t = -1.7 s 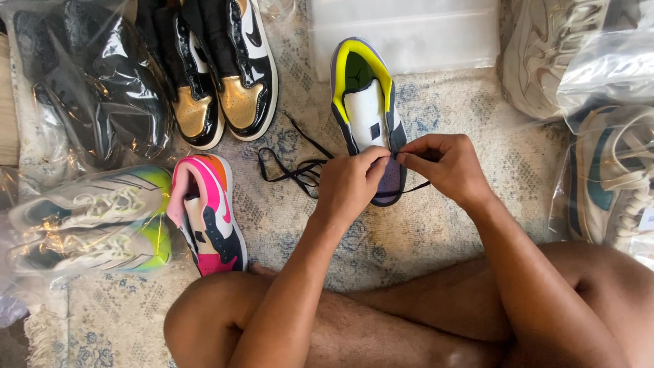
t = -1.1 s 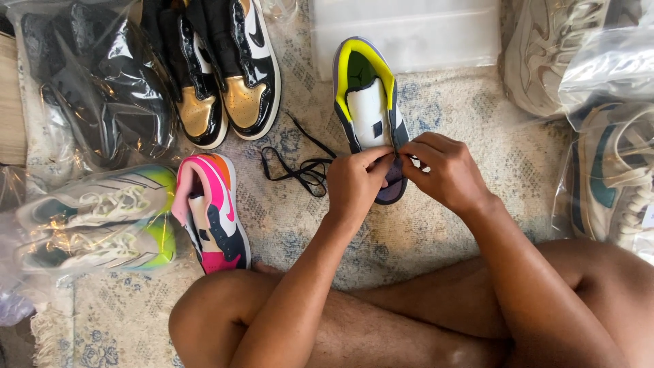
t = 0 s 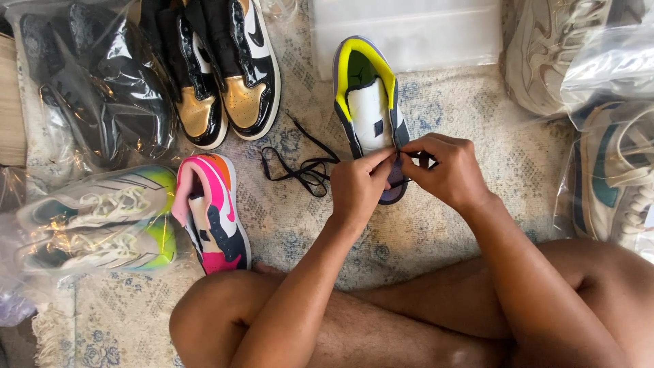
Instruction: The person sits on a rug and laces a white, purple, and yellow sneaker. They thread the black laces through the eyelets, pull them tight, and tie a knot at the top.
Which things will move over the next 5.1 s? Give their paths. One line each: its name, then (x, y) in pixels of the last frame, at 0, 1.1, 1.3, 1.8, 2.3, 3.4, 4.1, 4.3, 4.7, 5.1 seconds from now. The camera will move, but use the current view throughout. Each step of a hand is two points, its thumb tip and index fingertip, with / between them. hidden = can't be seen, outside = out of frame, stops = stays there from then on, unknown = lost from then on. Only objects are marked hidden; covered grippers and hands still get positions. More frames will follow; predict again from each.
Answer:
left hand: (390, 160)/(397, 150) (395, 160)/(400, 150) (392, 162)/(391, 157) (393, 164)/(389, 151) (398, 158)/(394, 147) (395, 158)/(390, 155) (392, 161)/(387, 158) (395, 163)/(390, 153) (406, 160)/(398, 151) (405, 159)/(400, 153)

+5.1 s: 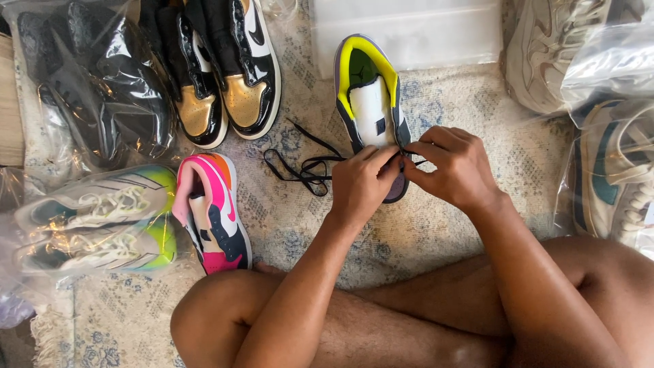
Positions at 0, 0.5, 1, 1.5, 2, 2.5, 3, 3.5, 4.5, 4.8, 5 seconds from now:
left hand: (405, 157)/(399, 151) (399, 159)/(398, 150) (394, 156)/(396, 147) (392, 156)/(387, 159) (387, 157)/(382, 144) (397, 154)/(393, 151) (396, 150)/(393, 152) (393, 149)/(390, 150) (395, 158)/(389, 150) (392, 153)/(391, 147) (394, 154)/(390, 153)

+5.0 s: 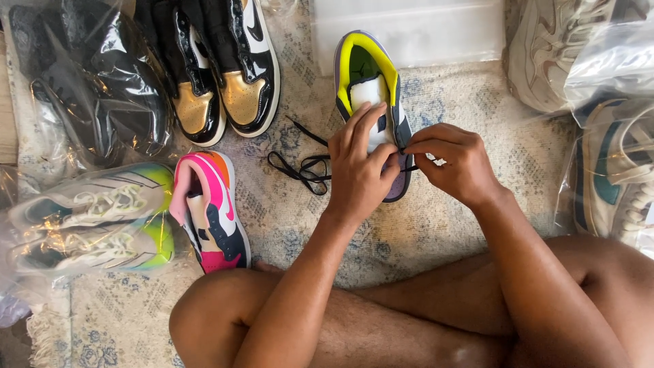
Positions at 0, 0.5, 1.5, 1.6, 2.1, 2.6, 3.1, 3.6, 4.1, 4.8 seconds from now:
black shoelace: (308, 171) (309, 170) (308, 170) (309, 170) (310, 171) (310, 170) (311, 171) (311, 172) (384, 151) (395, 205)
left hand: (395, 151)/(391, 151) (393, 150)/(393, 146) (395, 150)/(395, 147) (395, 151)/(395, 147) (398, 151)/(399, 152) (393, 155)/(388, 153) (398, 153)/(394, 147) (388, 149)/(387, 154) (363, 150)/(367, 150) (363, 147)/(363, 148)
right hand: (420, 145)/(412, 152) (410, 152)/(409, 146) (411, 152)/(411, 146) (411, 151)/(410, 144) (413, 152)/(411, 144) (411, 150)/(411, 143) (412, 152)/(412, 145) (411, 152)/(413, 145) (411, 152)/(412, 144) (437, 142)/(439, 143)

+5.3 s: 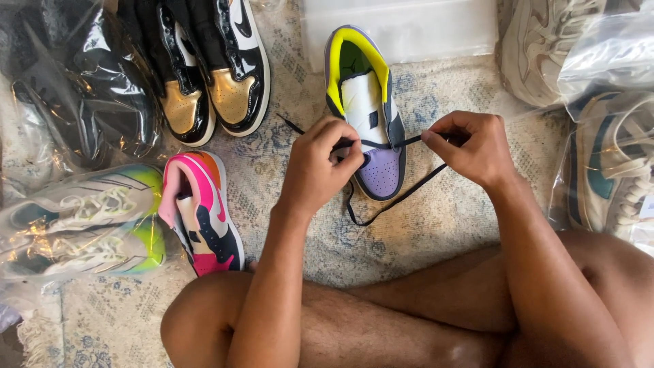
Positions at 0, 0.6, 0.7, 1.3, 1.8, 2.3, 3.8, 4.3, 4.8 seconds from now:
black shoelace: (386, 184) (366, 159) (363, 162) (334, 157) (392, 146) (355, 162) (350, 169) (361, 174) (384, 202)
left hand: (357, 143)/(355, 143) (325, 125)/(327, 116) (311, 111)/(309, 93) (406, 162)/(405, 154) (378, 141)/(380, 139) (339, 174)/(333, 157) (287, 139)/(288, 153) (390, 265)/(394, 250) (413, 334)/(434, 263)
right hand: (432, 137)/(434, 135) (453, 117)/(455, 122) (448, 119)/(450, 131) (457, 124)/(436, 110) (414, 152)/(412, 138) (408, 143)/(413, 133) (358, 201)/(358, 199) (368, 193)/(361, 201) (396, 150)/(387, 165)

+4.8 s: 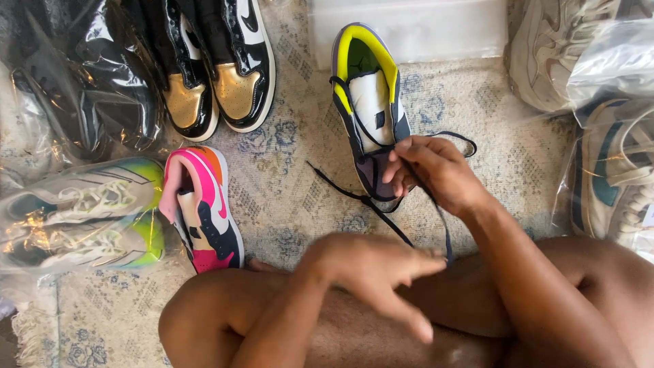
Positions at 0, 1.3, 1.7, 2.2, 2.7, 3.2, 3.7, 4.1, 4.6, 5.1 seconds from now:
black shoelace: (390, 199) (389, 170) (394, 168) (396, 169) (398, 169) (389, 170) (378, 177) (377, 165) (399, 185) (391, 177)
left hand: (419, 333)/(438, 262) (361, 176)/(352, 161) (363, 161)/(357, 153) (384, 152)/(383, 151) (386, 150)/(385, 150) (385, 187)/(392, 178) (341, 160)/(339, 167) (313, 141)/(308, 150) (402, 207)/(402, 189) (361, 180)/(358, 190)
right hand: (403, 147)/(394, 162) (441, 188)/(432, 193) (449, 183)/(435, 190) (412, 151)/(392, 166) (399, 160)/(396, 172) (412, 176)/(414, 174) (420, 198)/(417, 197) (439, 204)/(432, 201) (408, 214)/(405, 218) (408, 202)/(405, 215)

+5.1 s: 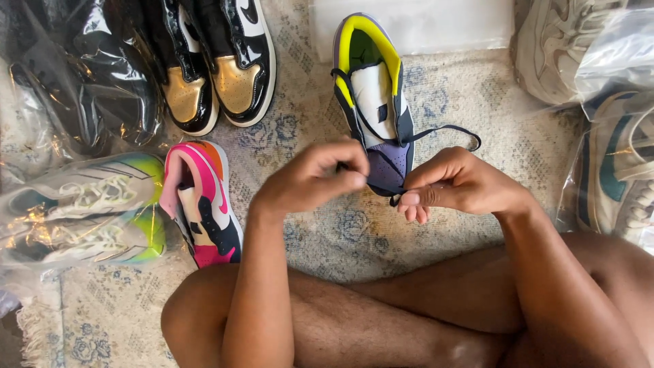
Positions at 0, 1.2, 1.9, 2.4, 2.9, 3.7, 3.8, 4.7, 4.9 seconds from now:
black shoelace: (393, 174) (363, 174) (394, 183) (349, 170) (365, 172) (378, 196) (379, 196) (368, 204) (345, 197)
left hand: (363, 177)/(359, 187) (276, 162)/(287, 170) (384, 182)/(383, 196) (258, 161)/(252, 171) (271, 205)/(259, 210) (378, 151)/(366, 155) (387, 160)/(383, 142) (350, 108)/(353, 104) (299, 89)/(271, 77)
right hand: (410, 200)/(407, 212) (430, 198)/(423, 206) (419, 190)/(417, 206) (438, 183)/(436, 193) (444, 172)/(445, 181) (445, 185)/(444, 193) (441, 181)/(441, 194) (438, 184)/(438, 200) (438, 183)/(437, 199)

